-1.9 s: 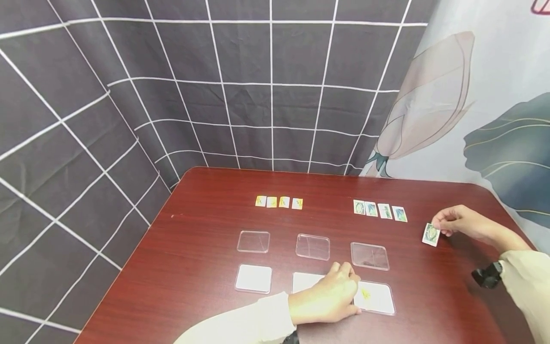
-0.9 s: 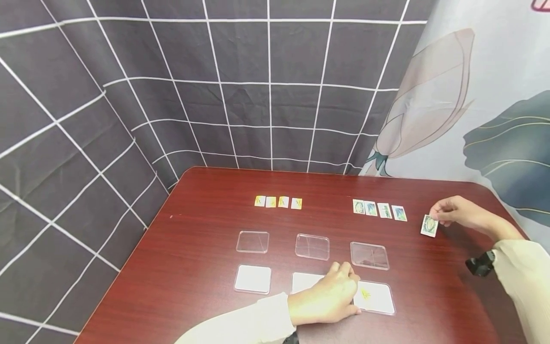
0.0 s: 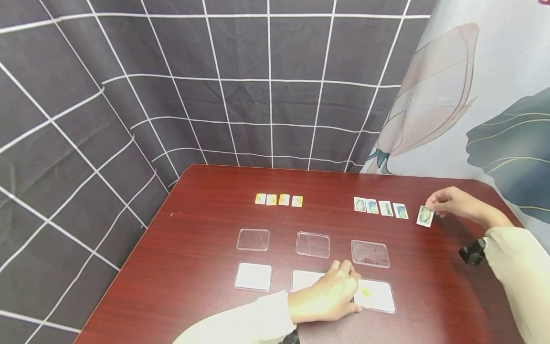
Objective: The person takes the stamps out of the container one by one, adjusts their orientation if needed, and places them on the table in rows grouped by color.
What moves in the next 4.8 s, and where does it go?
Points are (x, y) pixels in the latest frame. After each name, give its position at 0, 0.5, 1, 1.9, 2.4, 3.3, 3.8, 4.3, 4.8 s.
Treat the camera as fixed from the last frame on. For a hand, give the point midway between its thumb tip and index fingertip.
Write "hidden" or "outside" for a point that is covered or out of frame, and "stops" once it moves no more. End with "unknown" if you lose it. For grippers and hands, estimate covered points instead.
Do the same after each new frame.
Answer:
green and white postage stamp: (425, 216) (420, 214) (418, 211) stops
right hand: (433, 210) (429, 207) (425, 204) (421, 205) (422, 205) (421, 206) (421, 204) (419, 204) (418, 208)

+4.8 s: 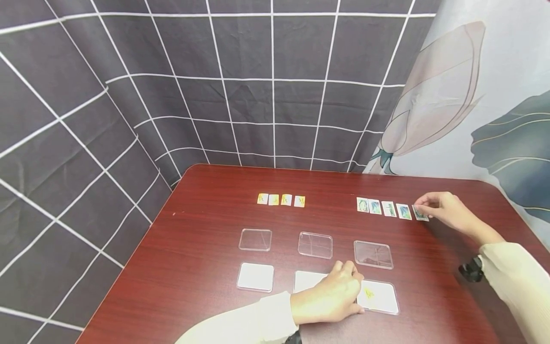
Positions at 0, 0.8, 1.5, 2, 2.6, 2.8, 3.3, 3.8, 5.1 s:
right hand: (422, 208) (420, 216) (415, 225) (408, 230) (405, 239) (404, 241) (401, 246) (397, 252) (382, 278)

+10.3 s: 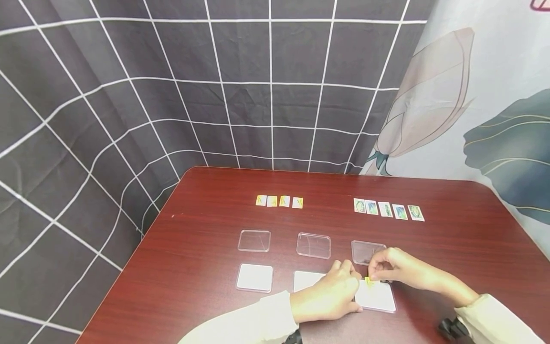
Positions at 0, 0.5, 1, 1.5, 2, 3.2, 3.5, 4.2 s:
yellow and white postage stamp: (372, 285) (374, 285) (378, 281) (380, 272) (373, 259) (359, 233) (356, 226) (357, 222)
right hand: (376, 280) (380, 280) (384, 276) (386, 265) (380, 253) (366, 228) (363, 221) (364, 217)

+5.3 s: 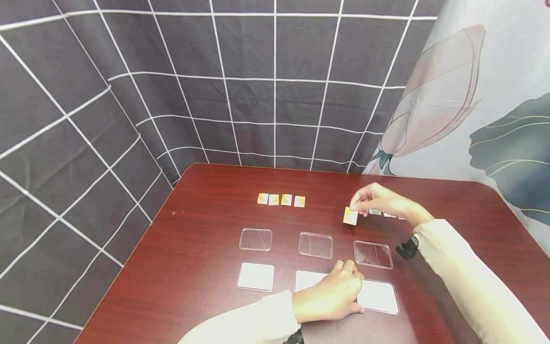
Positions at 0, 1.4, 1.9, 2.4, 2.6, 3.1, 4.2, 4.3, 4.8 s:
yellow and white postage stamp: (351, 216) (336, 209) (330, 207) (321, 205) (320, 204) (317, 204) (311, 202) stops
right hand: (357, 210) (342, 203) (335, 201) (327, 200) (326, 199) (322, 198) (317, 197) stops

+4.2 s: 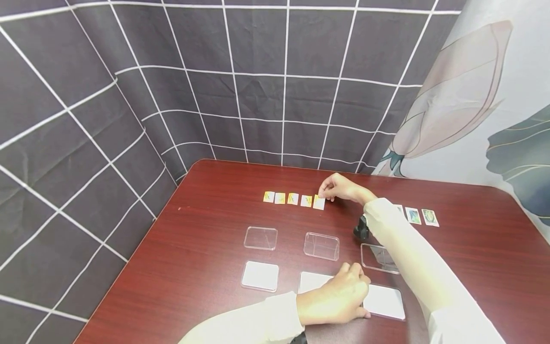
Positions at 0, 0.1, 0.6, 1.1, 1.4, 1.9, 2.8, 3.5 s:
left hand: (370, 310) (370, 310) (369, 311) (369, 312) (369, 312) (370, 313) (371, 309) (363, 262)
right hand: (325, 197) (325, 197) (324, 198) (324, 198) (324, 198) (323, 198) (328, 194) (341, 195)

